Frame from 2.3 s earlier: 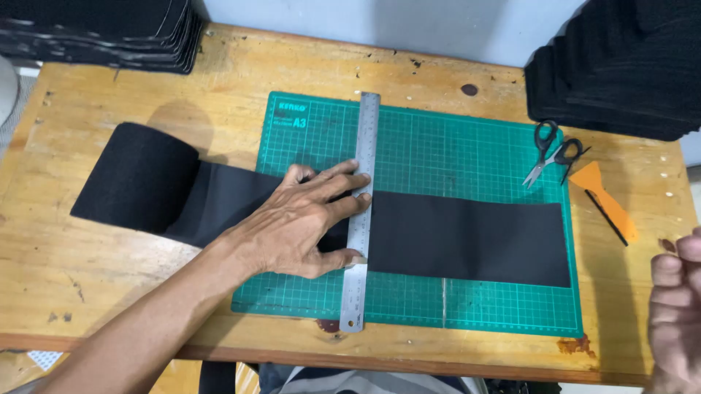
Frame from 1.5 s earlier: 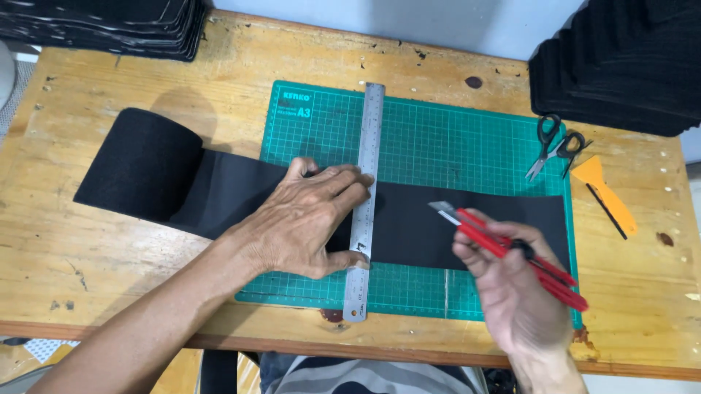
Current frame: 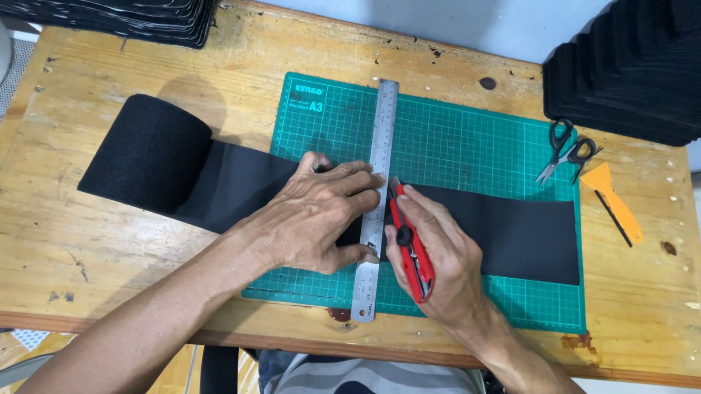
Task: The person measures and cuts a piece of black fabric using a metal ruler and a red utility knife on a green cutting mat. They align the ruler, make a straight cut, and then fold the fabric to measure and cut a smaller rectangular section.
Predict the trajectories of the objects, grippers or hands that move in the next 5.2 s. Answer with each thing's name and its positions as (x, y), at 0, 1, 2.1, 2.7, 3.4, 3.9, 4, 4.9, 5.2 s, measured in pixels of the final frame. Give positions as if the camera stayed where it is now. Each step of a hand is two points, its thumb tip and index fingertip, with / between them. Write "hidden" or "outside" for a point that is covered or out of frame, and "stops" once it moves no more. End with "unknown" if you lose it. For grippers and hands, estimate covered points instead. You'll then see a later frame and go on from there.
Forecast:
red utility knife: (409, 241) (403, 298) (407, 333) (421, 229) (421, 260) (417, 230) (414, 234) (401, 329) (411, 336)
right hand: (389, 229)/(399, 199) (383, 288)/(388, 251) (385, 321)/(383, 284) (395, 220)/(405, 189) (390, 249)/(397, 219) (389, 219)/(397, 190) (387, 223)/(396, 193) (379, 317)/(382, 279) (386, 326)/(386, 286)

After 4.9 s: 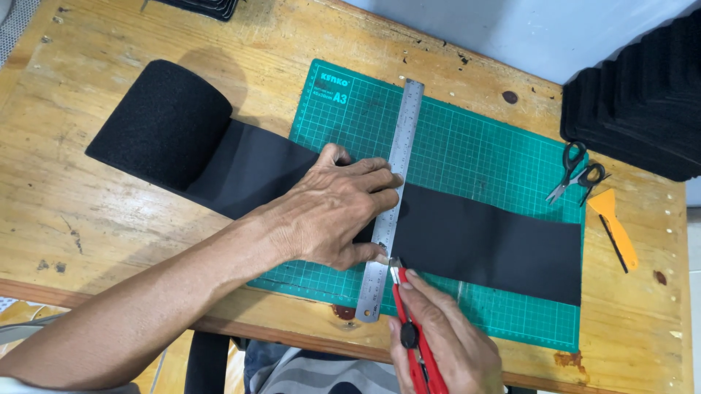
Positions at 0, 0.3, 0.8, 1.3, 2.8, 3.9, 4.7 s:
metal ruler: (391, 200) (393, 200) (393, 201) (391, 201) (405, 203) (402, 194) (398, 173)
red utility knife: (414, 334) (421, 341) (444, 240) (420, 287) (586, 315) (637, 331) (636, 324)
rectangular black fabric piece: (489, 244) (489, 244) (489, 244) (489, 244) (503, 262) (538, 269) (550, 255)
left hand: (383, 261)/(382, 207) (382, 260)/(387, 204) (379, 263)/(388, 205) (379, 258)/(385, 206) (389, 261)/(394, 203) (386, 251)/(393, 190) (373, 212)/(394, 175)
right hand: (391, 320)/(399, 281) (396, 329)/(400, 288) (415, 227)/(432, 196) (399, 277)/(408, 238) (576, 302)/(582, 295) (619, 316)/(634, 323) (609, 290)/(634, 315)

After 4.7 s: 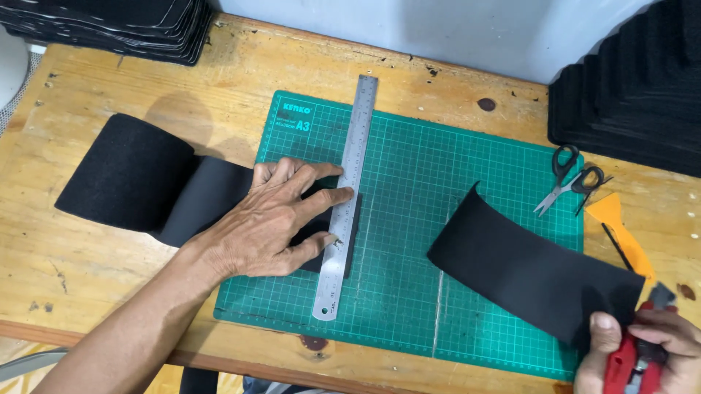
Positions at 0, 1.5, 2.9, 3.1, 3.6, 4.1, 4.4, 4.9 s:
metal ruler: (347, 197) (310, 150) (316, 152) (316, 152) (316, 152) (316, 152) (316, 152) (348, 141)
red utility knife: (641, 348) (603, 340) (602, 357) (601, 357) (606, 357) (613, 355) (615, 356) (635, 358)
roll of black fabric: (127, 173) (127, 173) (127, 173) (115, 171) (139, 117) (127, 80) stops
rectangular black fabric piece: (530, 271) (477, 254) (486, 260) stops
left hand: (329, 237)/(350, 197) (308, 201)/(303, 121) (182, 232)/(103, 170) (151, 210)/(96, 170) (152, 153)/(143, 47) (240, 193)/(231, 178) (227, 126)/(191, 121) (367, 225)/(394, 198)
right hand: (607, 309)/(638, 337) (535, 290)/(560, 296) (539, 287)/(562, 293) (538, 287)/(560, 291) (539, 288)/(562, 292) (541, 291)/(562, 294) (542, 290)/(564, 293) (548, 293)/(572, 297)

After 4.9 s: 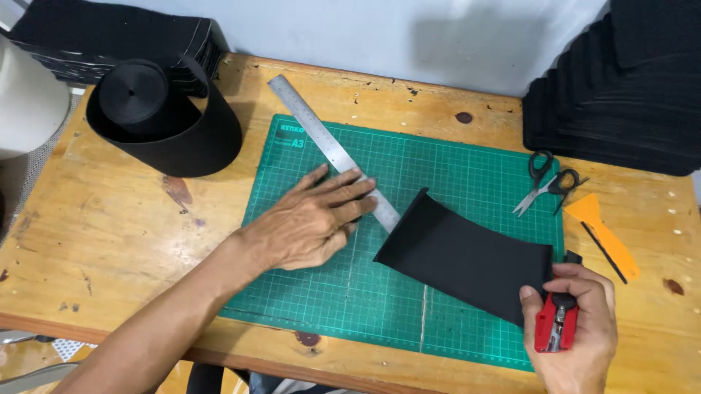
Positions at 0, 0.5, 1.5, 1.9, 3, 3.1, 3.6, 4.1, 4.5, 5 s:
metal ruler: (334, 153) (338, 162) (310, 155) stops
red utility knife: (559, 312) (560, 313) (589, 310) (586, 285) (592, 267) stops
rectangular black fabric piece: (464, 257) (464, 258) (452, 244) (448, 241) (450, 227) (442, 227) (426, 224) (428, 227) (429, 222) (427, 230)
left hand: (351, 226)/(377, 202) (363, 239)/(371, 197) (364, 204)/(370, 192) (360, 208)/(379, 197) (368, 203)/(380, 185) (362, 184)/(368, 187) (373, 243)/(383, 229) (381, 287)/(395, 233) (391, 266)/(399, 244) (352, 230)/(382, 180)
right hand: (529, 287)/(550, 289) (530, 288)/(550, 290) (548, 287)/(577, 283) (593, 301)/(572, 268) (534, 236)/(526, 222) (530, 216)/(511, 202) (480, 221)/(500, 208) (432, 311)/(452, 297) (446, 293)/(459, 281) (467, 206)/(470, 163)

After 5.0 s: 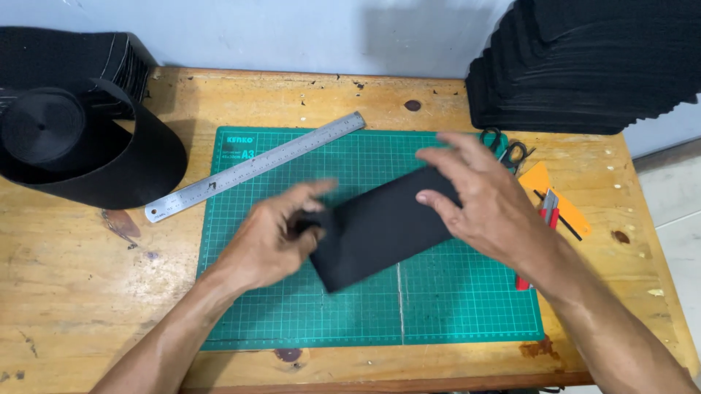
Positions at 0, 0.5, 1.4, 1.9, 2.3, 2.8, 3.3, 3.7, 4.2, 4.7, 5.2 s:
metal ruler: (256, 166) (256, 166) (256, 166) (256, 166) (265, 178) (266, 183) (271, 173) (285, 252) (292, 256) (286, 256) (301, 262)
rectangular black fabric piece: (388, 227) (387, 217) (376, 282) (383, 254) (387, 244) (387, 243) (387, 233) (391, 219) (394, 226) (393, 227) (406, 192)
left hand: (314, 238)/(337, 183) (316, 212)/(302, 161) (329, 211)/(312, 191) (285, 178)/(279, 148) (270, 182)/(269, 153) (268, 187)/(256, 155) (271, 180)/(273, 160) (300, 248)/(331, 243) (312, 276)/(334, 239) (307, 270)/(330, 243) (318, 275)/(342, 247)
right hand: (423, 198)/(419, 154) (435, 213)/(431, 187) (398, 236)/(389, 211) (421, 223)/(409, 187) (416, 218)/(416, 182) (404, 223)/(409, 189) (407, 218)/(418, 183) (414, 207)/(418, 170) (407, 292)/(404, 245) (418, 204)/(436, 180) (435, 178)/(442, 169)

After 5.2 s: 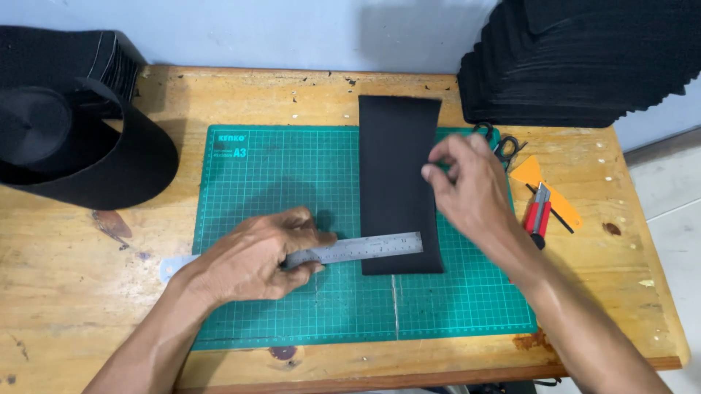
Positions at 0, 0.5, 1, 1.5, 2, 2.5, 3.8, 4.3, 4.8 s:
metal ruler: (294, 256) (303, 255) (300, 266) (300, 269) (303, 271) (303, 271) (304, 274) (307, 273) (310, 271)
left hand: (311, 269)/(336, 240) (341, 276)/(342, 245) (340, 274)/(354, 253) (326, 277)/(354, 254) (338, 277)/(359, 255) (343, 280)/(361, 257) (343, 281)/(361, 260) stops
right hand: (428, 170)/(434, 161) (421, 268)/(419, 243) (418, 266)/(416, 254) (419, 266)/(416, 256) (423, 264)/(422, 259) (426, 266)/(424, 263) (426, 271)/(424, 264) (444, 259)/(433, 257) (436, 264)/(427, 251)

